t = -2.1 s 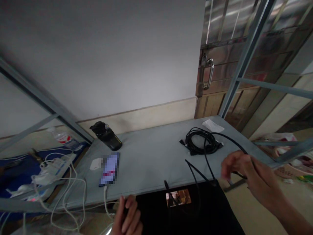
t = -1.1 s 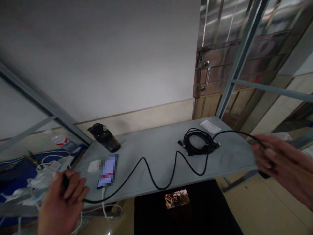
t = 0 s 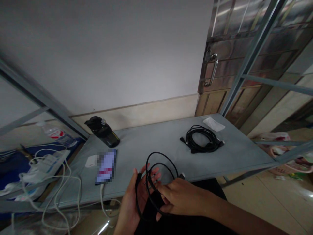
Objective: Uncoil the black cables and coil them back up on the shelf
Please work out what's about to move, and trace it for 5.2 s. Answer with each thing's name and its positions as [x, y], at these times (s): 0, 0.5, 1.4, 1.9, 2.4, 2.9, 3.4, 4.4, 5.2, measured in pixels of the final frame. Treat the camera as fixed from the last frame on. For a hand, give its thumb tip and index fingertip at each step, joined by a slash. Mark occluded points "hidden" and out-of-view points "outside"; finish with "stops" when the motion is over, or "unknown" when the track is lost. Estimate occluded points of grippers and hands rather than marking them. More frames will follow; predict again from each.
black cable: [156, 180] [166, 169] [185, 179] [181, 169] [155, 155] [155, 154] [144, 149] stops
black cable: [202, 139] [202, 139] [202, 139] [202, 139] [202, 139] [202, 139] [202, 139] [202, 139] [227, 124]
left hand: [141, 170]/[149, 165] [150, 152]/[158, 149] [194, 190]/[172, 153] [179, 171]/[178, 158] [146, 155]/[142, 152] [157, 168]/[155, 158] [153, 165]/[154, 160] [149, 162]/[148, 159] [145, 162]/[144, 159]
right hand: [157, 214]/[153, 190] [160, 203]/[155, 173] [169, 211]/[171, 196] unknown

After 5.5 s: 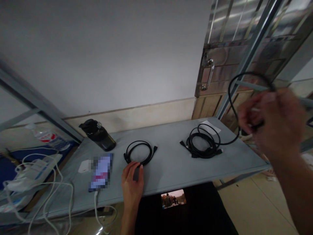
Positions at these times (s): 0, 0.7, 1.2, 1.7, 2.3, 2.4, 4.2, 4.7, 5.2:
black cable: [232, 124] [204, 142] [212, 135] [187, 159] [176, 162] [177, 162] [184, 173] [178, 175] [173, 176]
left hand: [142, 167]/[141, 164] [144, 169]/[141, 164] [144, 169]/[142, 165] [174, 186]/[171, 174] [173, 179]/[173, 169] [176, 184]/[177, 172] [151, 187]/[156, 187] unknown
right hand: [247, 103]/[240, 114] [200, 155]/[203, 153] [212, 133]/[216, 139] [205, 162]/[199, 170] [177, 173]/[174, 176] [178, 174]/[175, 178] [203, 170]/[197, 177] unknown

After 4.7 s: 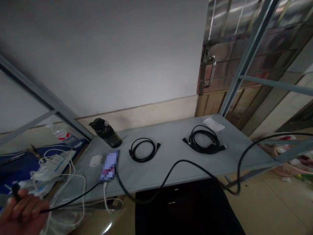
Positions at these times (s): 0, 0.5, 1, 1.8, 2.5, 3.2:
black cable: [179, 169] [175, 171] [169, 177] [169, 198] [143, 153] [143, 147]

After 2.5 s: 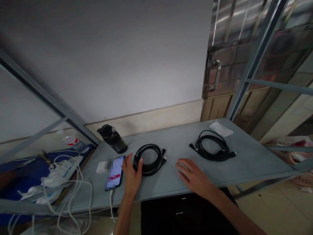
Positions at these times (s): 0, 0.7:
black cable: [150, 159] [149, 153]
left hand: [142, 159]/[134, 153] [151, 164]/[151, 161]
right hand: [180, 171]/[175, 167] [211, 159]/[209, 154]

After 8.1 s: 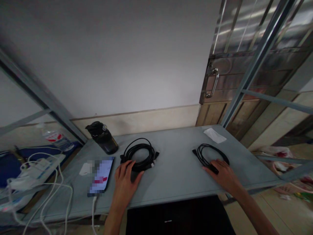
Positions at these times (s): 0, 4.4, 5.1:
black cable: [212, 157] [160, 193] [139, 156]
left hand: [141, 171]/[135, 162] [144, 198]/[140, 185] [125, 165]/[123, 158]
right hand: [205, 168]/[208, 165] [159, 234]/[161, 232] [135, 180]/[135, 164]

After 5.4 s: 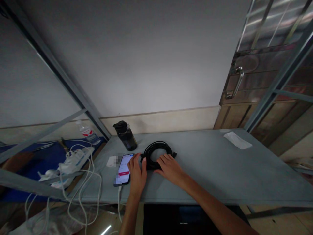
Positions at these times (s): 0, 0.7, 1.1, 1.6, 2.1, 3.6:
black cable: [158, 155] [209, 159] [220, 156] stops
black cable: [158, 155] [209, 158] [220, 155] stops
left hand: [145, 161]/[142, 154] [149, 161]/[146, 156] [151, 161]/[149, 156] [153, 161]/[151, 157] stops
right hand: [154, 173]/[157, 164] [211, 174]/[211, 166] [224, 172]/[225, 162] stops

